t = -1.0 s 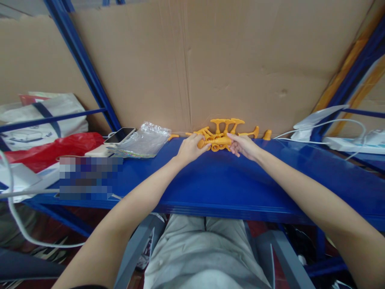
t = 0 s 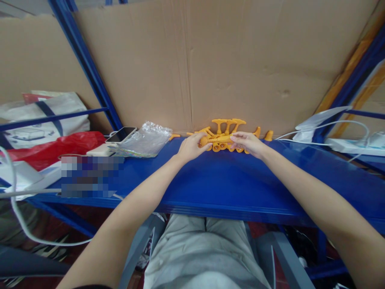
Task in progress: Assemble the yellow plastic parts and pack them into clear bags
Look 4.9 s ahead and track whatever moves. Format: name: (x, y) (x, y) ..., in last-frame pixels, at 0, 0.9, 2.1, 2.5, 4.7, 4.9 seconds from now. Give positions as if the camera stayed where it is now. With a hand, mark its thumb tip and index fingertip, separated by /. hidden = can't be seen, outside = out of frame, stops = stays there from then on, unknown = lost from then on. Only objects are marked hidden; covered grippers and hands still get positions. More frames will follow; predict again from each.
yellow plastic corkscrew: (218, 140) (236, 132) (234, 138) (232, 138) (230, 140) (230, 140)
yellow T-handle with metal screw: (174, 136) (174, 136) (180, 138) (183, 140) (188, 151) (187, 152)
yellow plastic corkscrew sleeve: (269, 136) (269, 136) (269, 136) (269, 136) (264, 123) (254, 127)
left hand: (209, 143)/(206, 136) (175, 145)/(171, 145) (182, 143)/(182, 146) (187, 146)/(186, 150) (184, 152)/(192, 148) (181, 152)/(187, 150)
right hand: (226, 137)/(230, 138) (238, 137)/(235, 129) (232, 141)/(229, 135) (229, 144)/(225, 138) (262, 122)/(265, 116) (249, 132)/(254, 126)

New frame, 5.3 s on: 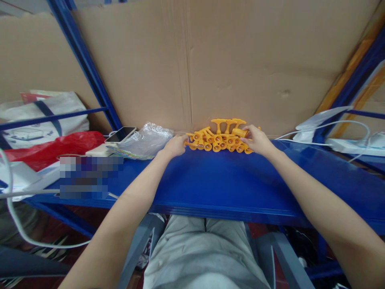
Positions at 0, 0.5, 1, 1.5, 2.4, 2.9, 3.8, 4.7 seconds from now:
yellow T-handle with metal screw: (188, 144) (195, 143) (199, 143) stops
yellow plastic corkscrew sleeve: (239, 132) (227, 143) (224, 144) (224, 143) stops
left hand: (183, 146)/(188, 142) (193, 145)/(196, 141) (199, 146)/(202, 143) (203, 147)/(204, 142) (208, 145)/(203, 142) stops
right hand: (240, 138)/(240, 131) (227, 147)/(224, 142) (226, 148)/(223, 143) (225, 146)/(223, 139) (225, 143)/(227, 139) (226, 142)/(227, 139) (226, 136)/(226, 143) (223, 142)/(223, 139)

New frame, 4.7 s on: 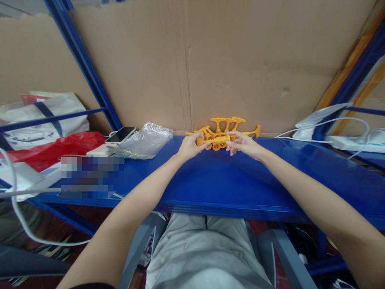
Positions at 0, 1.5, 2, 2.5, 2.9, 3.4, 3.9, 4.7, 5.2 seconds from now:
yellow T-handle with metal screw: (202, 142) (201, 142) (202, 142) (202, 142) (202, 142) (204, 135) (232, 125) hidden hidden
yellow plastic corkscrew sleeve: (222, 140) (222, 140) (221, 140) (222, 141) (221, 141) (225, 135) (244, 128) hidden hidden
left hand: (208, 143)/(203, 141) (208, 143)/(203, 140) (208, 143)/(203, 139) (207, 143)/(203, 139) (208, 144)/(203, 139) (204, 140)/(202, 129) (200, 141)/(202, 137) (202, 143)/(204, 140) (202, 143)/(204, 142)
right hand: (223, 141)/(223, 138) (223, 142)/(225, 138) (223, 138)/(227, 141) (224, 139)/(227, 141) (223, 139)/(228, 143) (228, 131)/(233, 134) (241, 133)/(242, 125) (226, 140)/(224, 136) (229, 142)/(224, 136)

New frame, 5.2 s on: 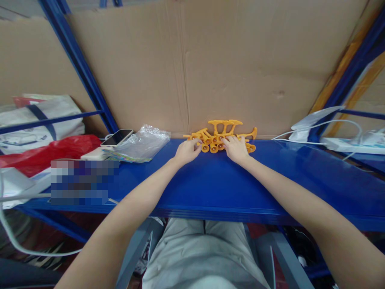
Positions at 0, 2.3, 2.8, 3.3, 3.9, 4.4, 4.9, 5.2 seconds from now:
left hand: (199, 146)/(202, 144) (193, 143)/(192, 139) (201, 134)/(202, 136) unknown
right hand: (226, 144)/(221, 139) (222, 151)/(214, 145) (222, 151)/(215, 146) (225, 150)/(222, 147) (230, 150)/(226, 147) stops

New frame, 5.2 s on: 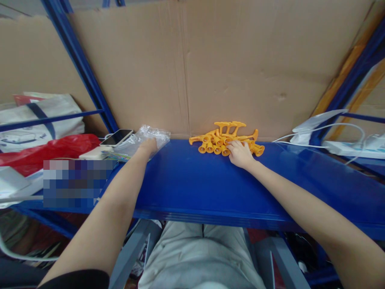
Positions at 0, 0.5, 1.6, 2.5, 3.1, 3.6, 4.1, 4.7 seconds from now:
clear plastic bag with colored label: (146, 140) (171, 127) (200, 138) (201, 133) (199, 137) (181, 121) (176, 146) (176, 145)
left hand: (154, 145)/(154, 141) (171, 137)/(181, 127) (195, 149)/(209, 140) (183, 147)/(197, 139) (180, 144)/(193, 133) (167, 132)/(178, 118) (167, 157)/(175, 154) (182, 152)/(184, 151)
right hand: (231, 152)/(226, 149) (231, 152)/(225, 148) (224, 142)/(217, 144) (226, 142)/(220, 144) (229, 141)/(224, 142) (229, 141)/(225, 143) (229, 143)/(226, 146) (226, 145)/(225, 148)

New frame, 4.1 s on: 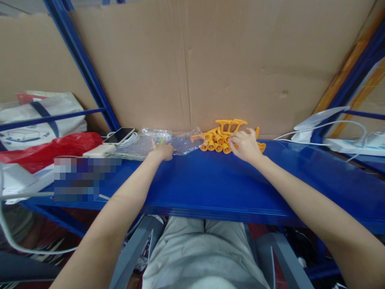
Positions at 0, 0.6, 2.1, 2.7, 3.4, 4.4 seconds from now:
clear plastic bag with colored label: (177, 144) (178, 143) hidden (168, 144) (171, 146) (174, 146)
yellow plastic corkscrew: (202, 136) (202, 136) (202, 136) (206, 135) (204, 144) (195, 144)
left hand: (169, 155)/(176, 151) (183, 150)/(186, 149) unknown
right hand: (230, 140)/(227, 144) (228, 143)/(226, 146) (206, 136)/(210, 133) (214, 137)/(215, 130) (214, 145)/(213, 138) (201, 144)/(201, 139)

